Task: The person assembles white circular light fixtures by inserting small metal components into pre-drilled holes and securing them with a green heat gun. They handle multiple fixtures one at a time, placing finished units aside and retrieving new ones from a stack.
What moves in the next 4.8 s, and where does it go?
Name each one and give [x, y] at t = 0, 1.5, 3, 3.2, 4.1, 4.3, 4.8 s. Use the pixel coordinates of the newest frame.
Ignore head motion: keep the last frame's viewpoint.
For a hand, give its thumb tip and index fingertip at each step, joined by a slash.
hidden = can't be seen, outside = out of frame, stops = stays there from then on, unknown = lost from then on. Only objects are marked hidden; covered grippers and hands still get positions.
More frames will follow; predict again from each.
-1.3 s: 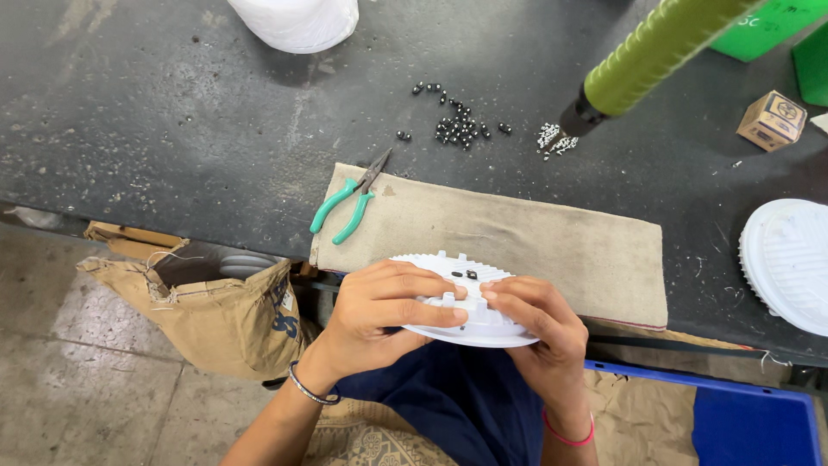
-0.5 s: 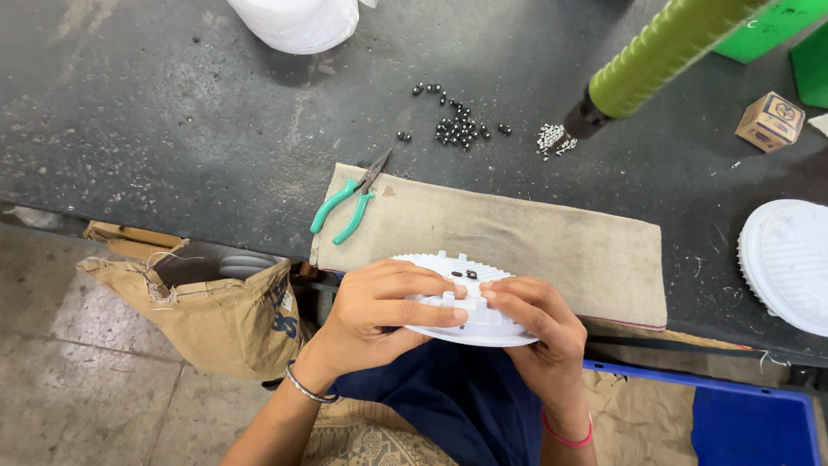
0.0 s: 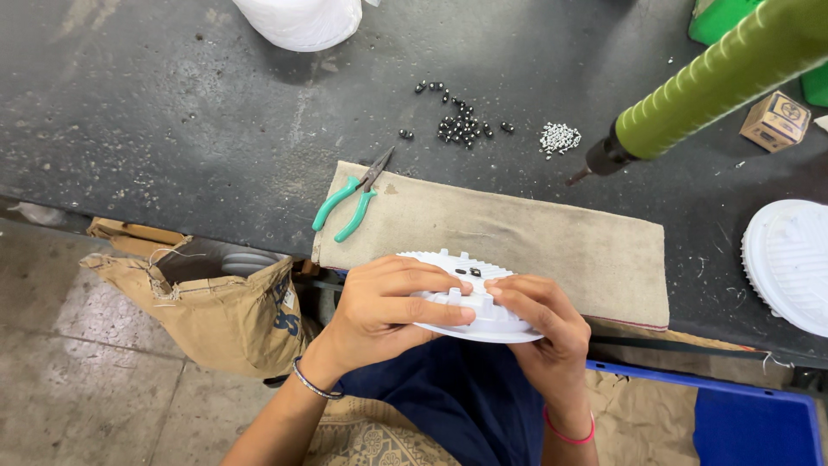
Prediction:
white round light fixture: [463, 298] [493, 251] [490, 297] [492, 297] [506, 298] [505, 299] [505, 287]
left hand: [451, 330]/[467, 317] [467, 265]/[484, 243] [478, 313]/[489, 263] [482, 314]/[492, 260] [504, 316]/[511, 261] [504, 316]/[508, 261] [491, 306]/[514, 276]
right hand: [490, 318]/[497, 290] [564, 262]/[567, 236] [530, 317]/[523, 302] [525, 322]/[517, 309] [545, 306]/[533, 292] [546, 305]/[527, 289] [537, 288]/[531, 276]

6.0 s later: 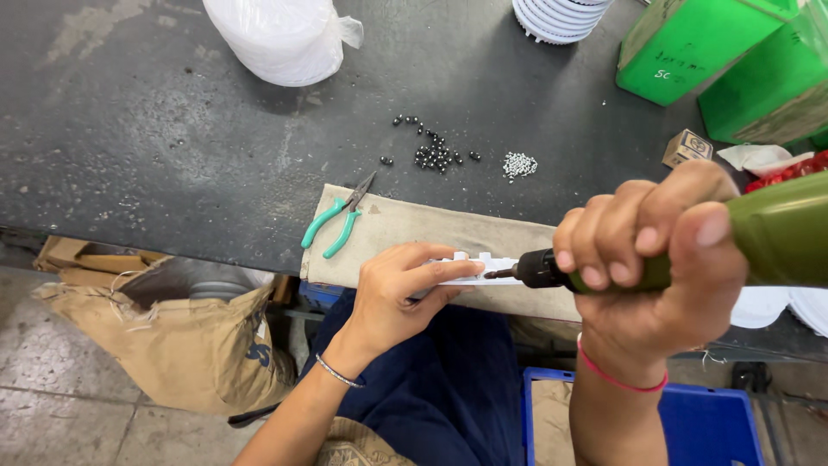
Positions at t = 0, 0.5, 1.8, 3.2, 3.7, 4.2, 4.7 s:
white round light fixture: [468, 271] [471, 271] [463, 271] [453, 300] [472, 294] [478, 290] [476, 288]
green electric screwdriver: [712, 243] [713, 238] [691, 114] [628, 123] stops
left hand: [459, 290]/[476, 265] [461, 290]/[479, 265] [453, 286]/[452, 246] [436, 315]/[467, 302] [450, 314]/[470, 294] [457, 309]/[483, 288] [461, 307]/[484, 286]
right hand: [723, 213]/[651, 252] [681, 216]/[634, 253] [618, 177]/[635, 141] [485, 317]/[480, 286] [525, 381]/[561, 347] [534, 187]/[538, 178] [525, 179]/[527, 177]

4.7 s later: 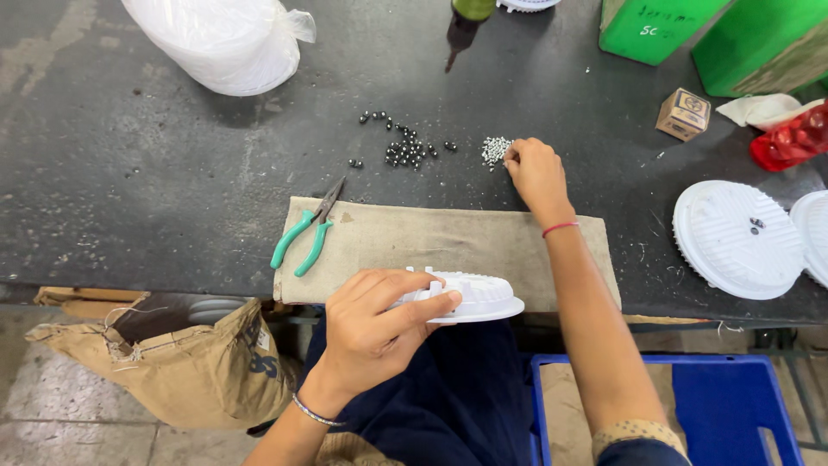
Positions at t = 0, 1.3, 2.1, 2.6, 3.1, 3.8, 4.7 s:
white round light fixture: [448, 296] [451, 327] [448, 321] [448, 309] [452, 299] stops
green electric screwdriver: [470, 13] [470, 13] [470, 13] [470, 13] [735, 193] [734, 263] [737, 288]
left hand: [436, 318]/[454, 296] [475, 356]/[503, 333] [478, 356]/[501, 324] [464, 329]/[481, 306] [454, 319]/[470, 293] [457, 313]/[473, 288] [457, 307]/[457, 258]
right hand: [508, 161]/[510, 159] [517, 367]/[517, 354] [520, 353]/[529, 342] [599, 188]/[637, 172] [702, 151]/[682, 200] [678, 234]/[659, 269] [649, 237]/[654, 267]

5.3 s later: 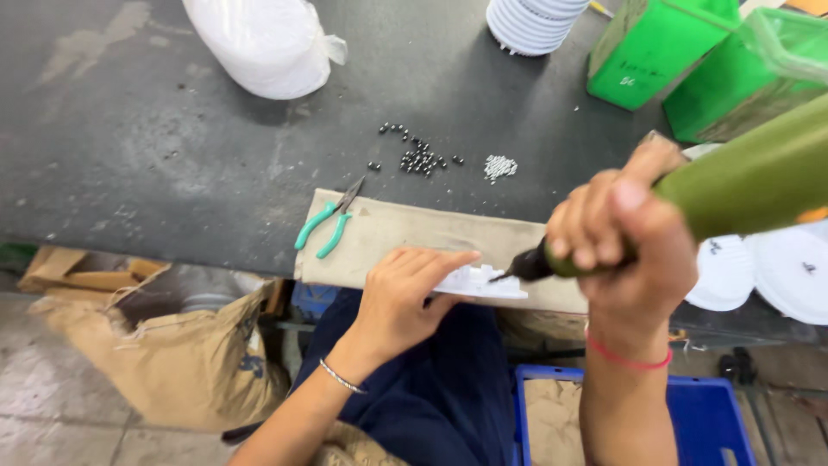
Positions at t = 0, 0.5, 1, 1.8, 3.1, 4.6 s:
white round light fixture: [462, 281] [420, 294] [392, 277] [445, 311] [568, 223] [579, 222]
green electric screwdriver: [705, 201] [605, 109] [568, 95] [568, 95] [568, 95] hidden
white round light fixture: [792, 269] [792, 269] [792, 269] [792, 269] [792, 269] outside
left hand: [464, 298]/[473, 253] [395, 298]/[406, 270] [351, 279]/[359, 247] [408, 280]/[414, 263] [542, 239]/[522, 201] [619, 317]/[626, 316]
right hand: [627, 183]/[633, 225] [532, 123]/[540, 145] [521, 178]/[535, 154] [489, 329]/[481, 308] [741, 338]/[739, 334] outside

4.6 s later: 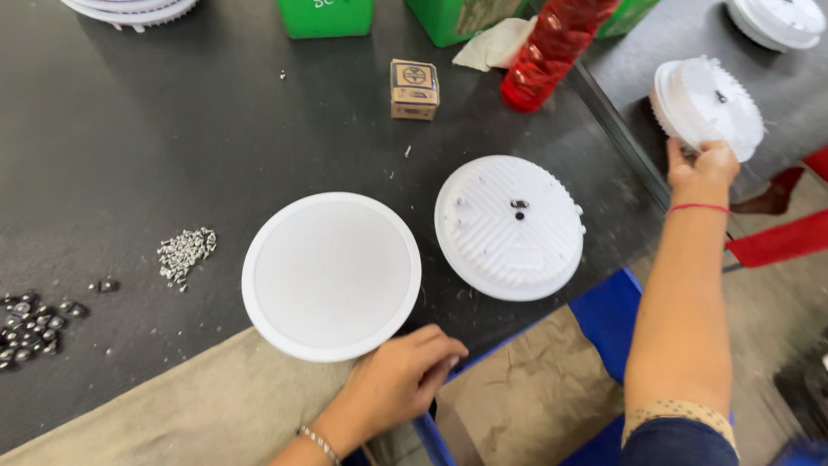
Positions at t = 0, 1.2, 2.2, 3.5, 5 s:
white round light fixture: [331, 276] [331, 276] [331, 276] [331, 276] [589, 175]
white round light fixture: [510, 228] [510, 228] [533, 291] [689, 73] [698, 73]
white round light fixture: [708, 109] [732, 49] stops
left hand: [453, 363]/[461, 355] [454, 367]/[461, 357] [448, 355]/[457, 348] [445, 375]/[461, 363] outside
right hand: [706, 131]/[719, 111] [605, 154]/[591, 160] [603, 315]/[591, 316] [716, 92]/[716, 80] [655, 179]/[651, 187]

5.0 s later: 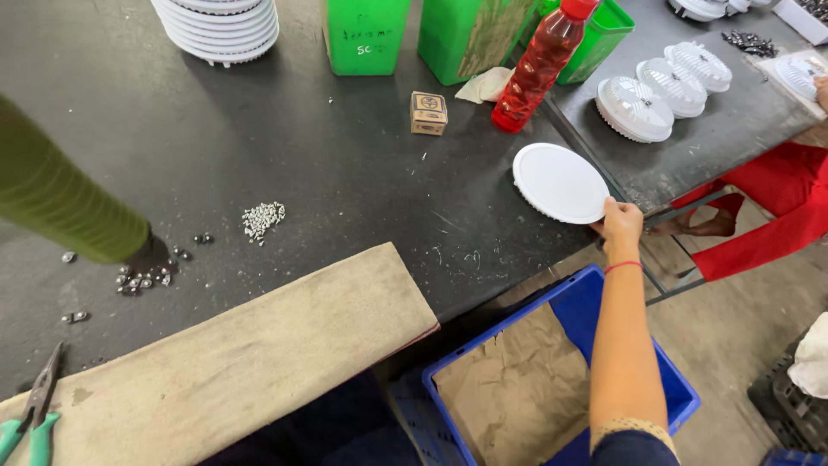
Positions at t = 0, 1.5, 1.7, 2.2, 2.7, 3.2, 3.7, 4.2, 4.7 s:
white round light fixture: [561, 183] [580, 173] [580, 173] [580, 173] [580, 173] [580, 173] [580, 173] [580, 173] hidden
stack of white fixture housings: [217, 28] [217, 28] [217, 28] [217, 28] outside outside outside outside [185, 66]
left hand: [329, 441]/[346, 426] outside [170, 240]/[171, 224] [53, 175]/[27, 168] [42, 172]/[36, 167] [45, 173]/[47, 168] [49, 172]/[56, 170] [46, 171]/[58, 170] [49, 177]/[70, 180]
right hand: [611, 187]/[609, 193] [437, 225]/[439, 219] [409, 180]/[410, 178] [256, 56]/[261, 64] [254, 39]/[247, 25] [263, 43]/[258, 31] [248, 38]/[249, 20] [256, 54]/[260, 44] [258, 167]/[283, 150]

